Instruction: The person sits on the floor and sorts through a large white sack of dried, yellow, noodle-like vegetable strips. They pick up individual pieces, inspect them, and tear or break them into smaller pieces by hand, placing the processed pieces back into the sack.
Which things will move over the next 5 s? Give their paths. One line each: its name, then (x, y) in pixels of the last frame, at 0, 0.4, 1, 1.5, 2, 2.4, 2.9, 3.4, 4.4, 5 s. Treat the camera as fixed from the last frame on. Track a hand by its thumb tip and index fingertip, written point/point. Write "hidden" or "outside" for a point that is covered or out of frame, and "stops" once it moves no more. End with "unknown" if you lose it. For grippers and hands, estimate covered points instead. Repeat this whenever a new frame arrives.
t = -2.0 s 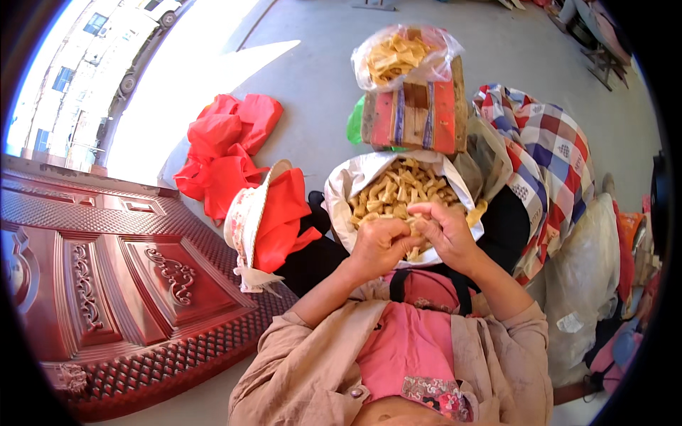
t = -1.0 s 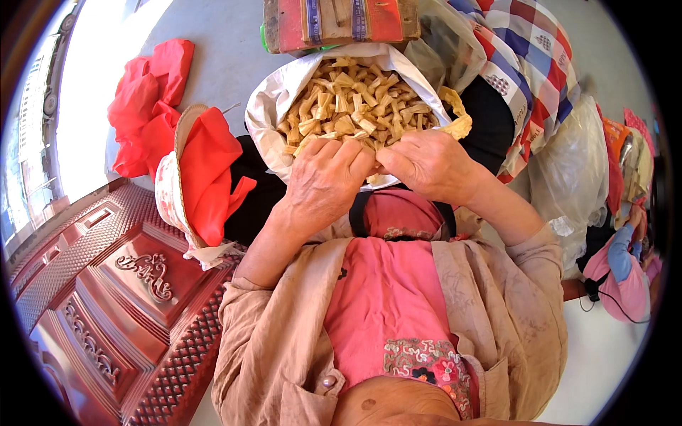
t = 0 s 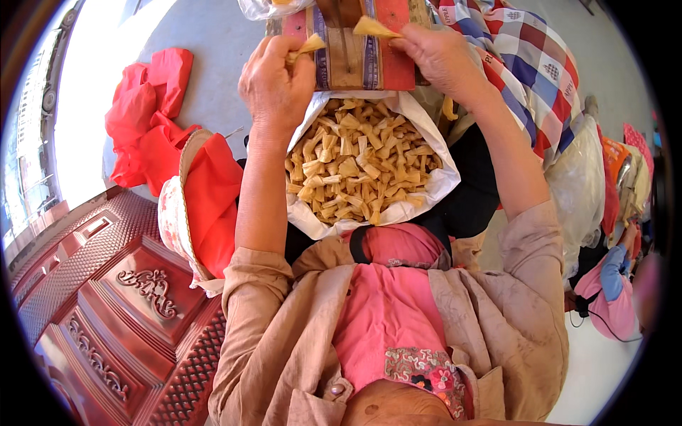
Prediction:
long yellow dried strip: (377, 29) (368, 164) (352, 291) (360, 211) (362, 189) (369, 197) (371, 208) (366, 195) stops
left hand: (302, 53)/(297, 46) (329, 146)/(342, 142) (272, 349)/(295, 347) (369, 242)/(361, 235) (370, 221)/(367, 215) (339, 201)/(346, 193) (353, 196)/(348, 194) (373, 207)/(365, 214) (343, 196)/(350, 181) (355, 199)/(354, 181)
right hand: (398, 44)/(406, 42) (408, 147)/(386, 135) (377, 257)/(375, 237) (374, 235)/(371, 245) (367, 206)/(364, 211) (377, 206)/(364, 192) (376, 220)/(353, 178) (373, 194)/(358, 178) (388, 216)/(392, 204) (377, 212)/(385, 207)

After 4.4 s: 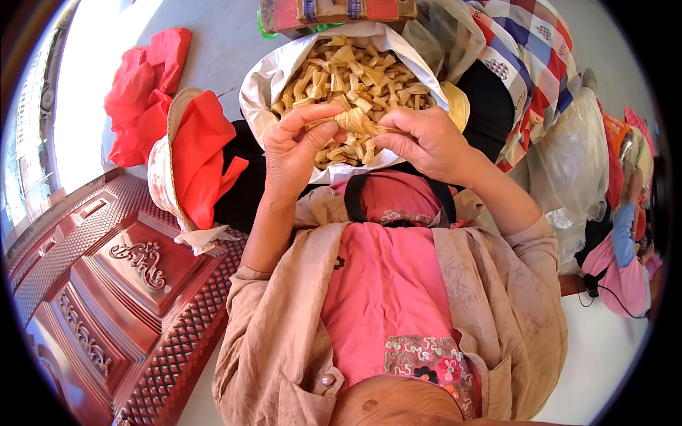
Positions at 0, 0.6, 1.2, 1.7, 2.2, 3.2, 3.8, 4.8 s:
long yellow dried strip: (357, 122) (356, 122) (366, 128) (386, 181) outside (400, 40) (363, 144) (321, 141)
left hand: (330, 122)/(337, 107) (343, 128)/(341, 104) (355, 140)/(339, 103) (353, 184)/(351, 176) outside (255, 64)/(292, 62) (349, 132)/(349, 111) (330, 181)/(339, 172)
right hand: (380, 145)/(383, 133) (367, 141)/(376, 135) (384, 136)/(379, 138) (411, 186)/(416, 181) outside (417, 40)/(422, 55) (378, 144)/(386, 139) (354, 149)/(367, 135)

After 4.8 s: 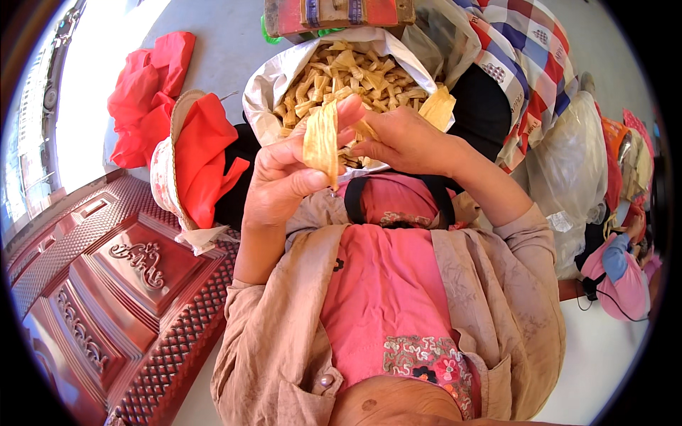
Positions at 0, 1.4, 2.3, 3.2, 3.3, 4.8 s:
long yellow dried strip: (323, 141) (371, 120) (372, 121) (377, 137) (377, 139) (384, 166)
left hand: (332, 177)/(340, 168) (355, 124)/(356, 118) (371, 136)/(356, 127) (335, 107)/(355, 121) (342, 111)/(359, 130) (350, 167)/(350, 158)
right hand: (355, 149)/(368, 137) (393, 124)/(386, 122) (374, 109)/(350, 93) (398, 152)/(388, 116) (397, 156)/(387, 121) (407, 166)/(411, 161)

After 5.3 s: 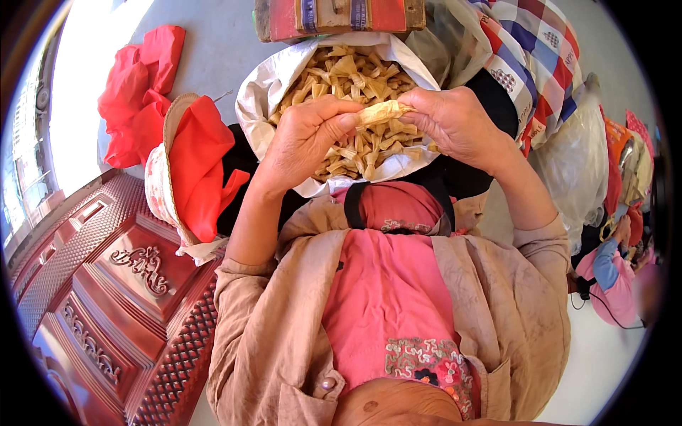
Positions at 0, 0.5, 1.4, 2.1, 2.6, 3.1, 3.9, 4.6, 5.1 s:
long yellow dried strip: (384, 112) (379, 80) (390, 36) (370, 172) (326, 159) (350, 135) (317, 167) (319, 127) (340, 128)
left hand: (360, 126)/(361, 110) (339, 86)/(338, 72) (266, 58)/(269, 47) (360, 172)/(361, 189) (254, 206)/(287, 217) (363, 186)/(347, 161) (231, 196)/(259, 208) (234, 158)/(266, 176) (359, 159)/(353, 145)
right hand: (403, 121)/(406, 110) (416, 87)/(412, 75) (415, 43)/(402, 27) (401, 150)/(386, 134) (380, 143)/(375, 143) (380, 116)/(363, 162) (389, 122)/(378, 153) (370, 126)/(380, 124) (363, 130)/(380, 144)

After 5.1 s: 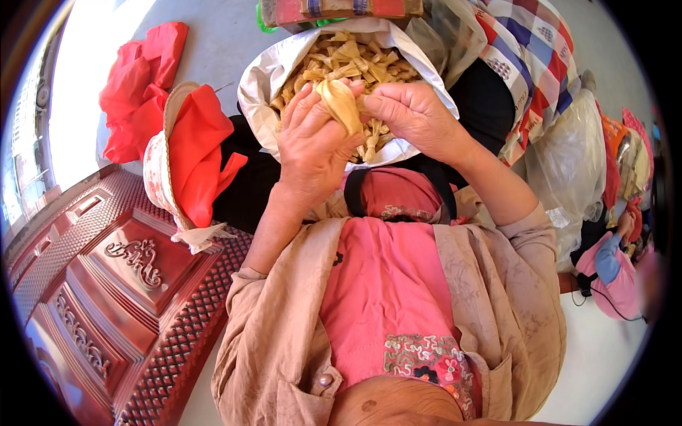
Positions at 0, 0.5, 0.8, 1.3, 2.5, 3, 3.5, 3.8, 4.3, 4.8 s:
long yellow dried strip: (341, 104) (363, 109) (353, 90) (357, 120) (360, 115) (360, 119) (360, 118) (372, 123) (369, 136) (349, 126)
left hand: (360, 134)/(354, 121) (371, 147)/(361, 137) (353, 117)/(350, 107) (342, 124)/(339, 112) (371, 132)/(346, 130) (309, 105)/(316, 127) (319, 125)/(317, 115) (354, 129)/(354, 110) (357, 140)/(354, 108) (331, 121)/(330, 102)
right hand: (364, 104)/(380, 121) (358, 113)/(358, 130) (360, 96)/(352, 95) (355, 123)/(353, 121) (356, 105)/(346, 90) (387, 113)/(377, 102) (397, 132)/(397, 122) (390, 145)/(390, 139) (380, 164)/(380, 160) (372, 151)/(374, 135)

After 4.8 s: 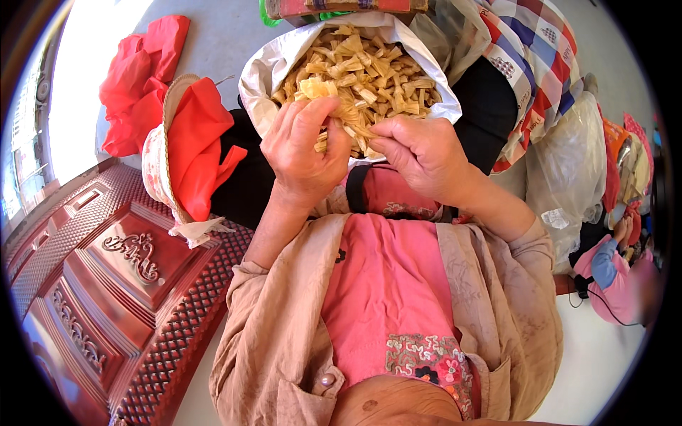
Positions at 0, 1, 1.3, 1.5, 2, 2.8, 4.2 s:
long yellow dried strip: (352, 119) (363, 130) (379, 154) (389, 190) (373, 126) (392, 202) (369, 115)
left hand: (334, 114)/(333, 95) (330, 115)/(334, 108) (370, 166)/(368, 146) (364, 189)/(357, 182) (323, 110)/(345, 104) (351, 205)/(334, 238) (321, 125)/(324, 99)
right hand: (375, 145)/(377, 129) (398, 142)/(401, 134) (389, 164)/(401, 154) (411, 197)/(426, 186) (403, 132)/(403, 135) (437, 195)/(436, 186) (378, 132)/(388, 128)

